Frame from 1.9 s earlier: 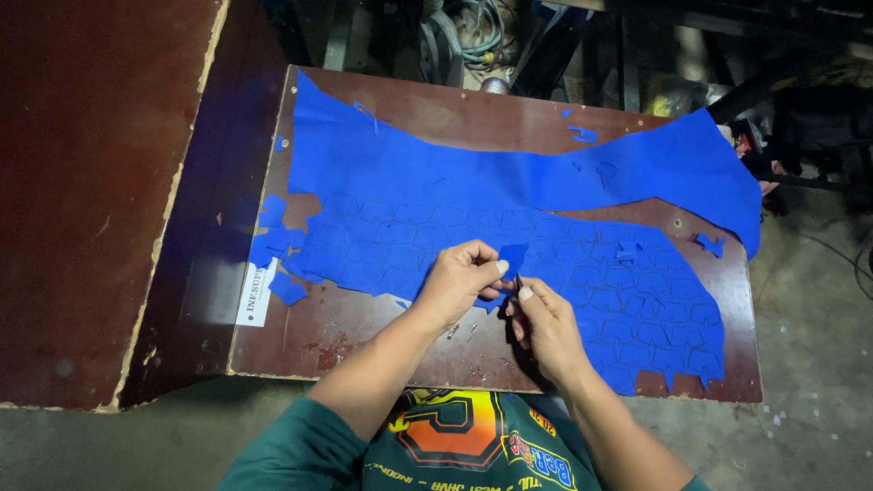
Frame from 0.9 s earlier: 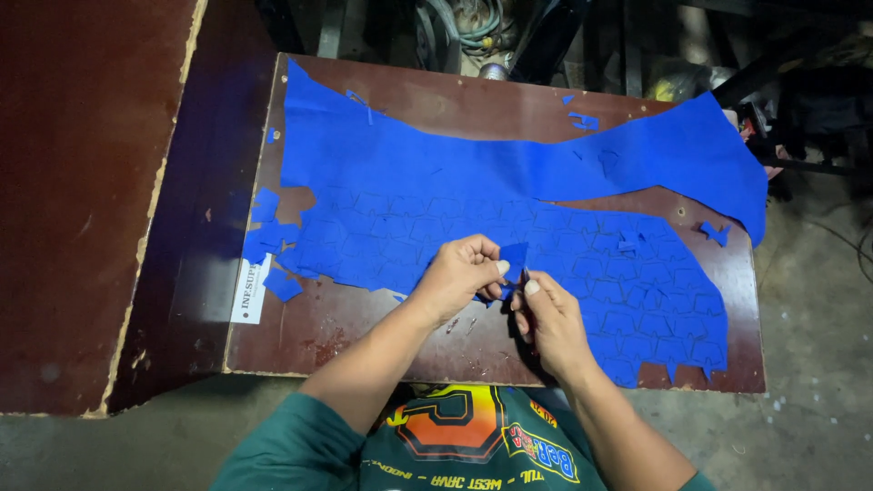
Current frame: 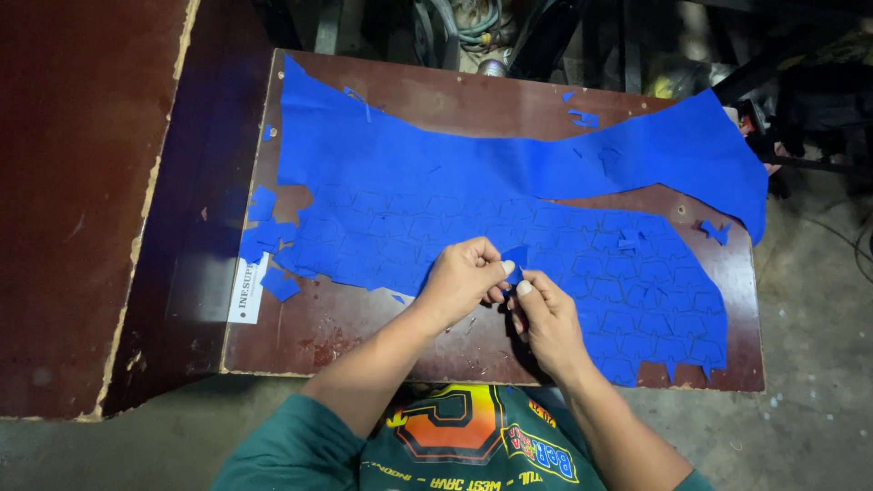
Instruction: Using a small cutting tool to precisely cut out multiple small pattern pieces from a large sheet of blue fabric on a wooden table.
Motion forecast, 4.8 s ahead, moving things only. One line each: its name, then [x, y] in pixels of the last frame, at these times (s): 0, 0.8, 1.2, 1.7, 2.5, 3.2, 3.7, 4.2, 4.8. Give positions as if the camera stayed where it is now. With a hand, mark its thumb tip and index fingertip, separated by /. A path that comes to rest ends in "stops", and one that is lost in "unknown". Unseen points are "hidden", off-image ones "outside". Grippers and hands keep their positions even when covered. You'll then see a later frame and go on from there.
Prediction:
red-handled thread snips: [518, 292] [518, 291] [525, 286] [513, 303] [518, 282] [513, 288] [526, 285] [537, 283] [514, 289]
small blue fabric piece: [514, 263] [514, 262] [508, 281] [508, 270] [513, 262] [507, 268] [512, 269] [513, 271] [502, 278]
left hand: [502, 270]/[505, 273] [504, 267]/[504, 271] [509, 272]/[509, 262] [502, 254]/[498, 254] [501, 259]/[500, 256] [505, 267]/[504, 267] stops
right hand: [523, 285]/[504, 283] [523, 287]/[507, 284] [513, 297]/[514, 283] [521, 295]/[507, 272] [523, 280]/[504, 278] [521, 283]/[503, 280] [530, 277]/[515, 275] [545, 276]/[527, 260] [521, 283]/[505, 284]

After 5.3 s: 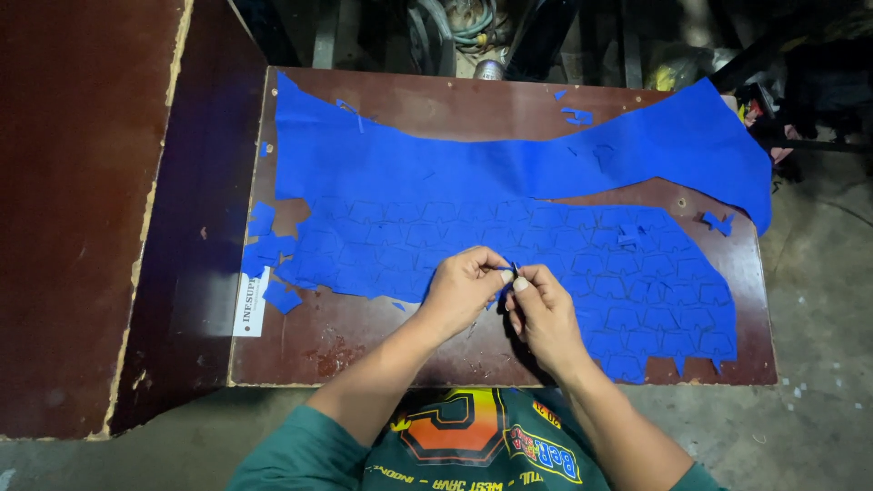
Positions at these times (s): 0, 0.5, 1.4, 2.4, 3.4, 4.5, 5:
red-handled thread snips: [516, 288] [529, 283] [522, 295] [524, 290] [542, 307] [535, 307] [559, 301]
small blue fabric piece: [505, 281] [510, 282] [507, 274] [511, 281] [505, 283] [299, 258] hidden
left hand: [504, 275]/[509, 269] [499, 271]/[508, 262] [496, 268]/[501, 259] [500, 275]/[505, 267] [494, 275]/[510, 264] [288, 258]/[298, 238] [257, 272]/[262, 266]
right hand: [519, 280]/[507, 280] [533, 267]/[534, 253] [525, 289]/[504, 283] [528, 289]/[510, 291] [549, 277]/[525, 270] [534, 279]/[519, 267] [560, 269]/[546, 259]

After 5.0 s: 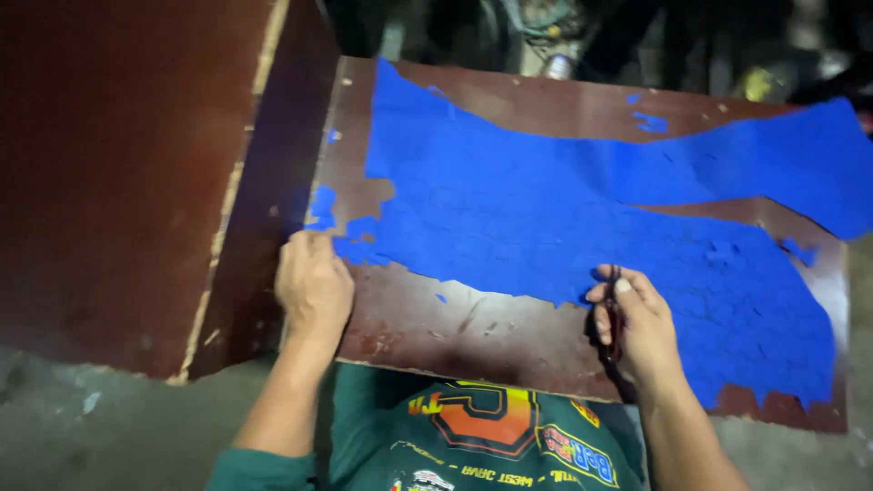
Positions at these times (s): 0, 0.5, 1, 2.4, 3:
red-handled thread snips: [612, 314] [631, 307] [630, 279] [637, 318] [671, 317]
left hand: [324, 251]/[329, 246] [443, 272]/[432, 237] [349, 258]/[349, 234] [501, 286]/[486, 246] [541, 306]/[546, 271]
right hand: [618, 282]/[603, 270] [636, 274]/[619, 263] [616, 288]/[630, 264] [607, 327]/[634, 293] [647, 317]/[659, 288]

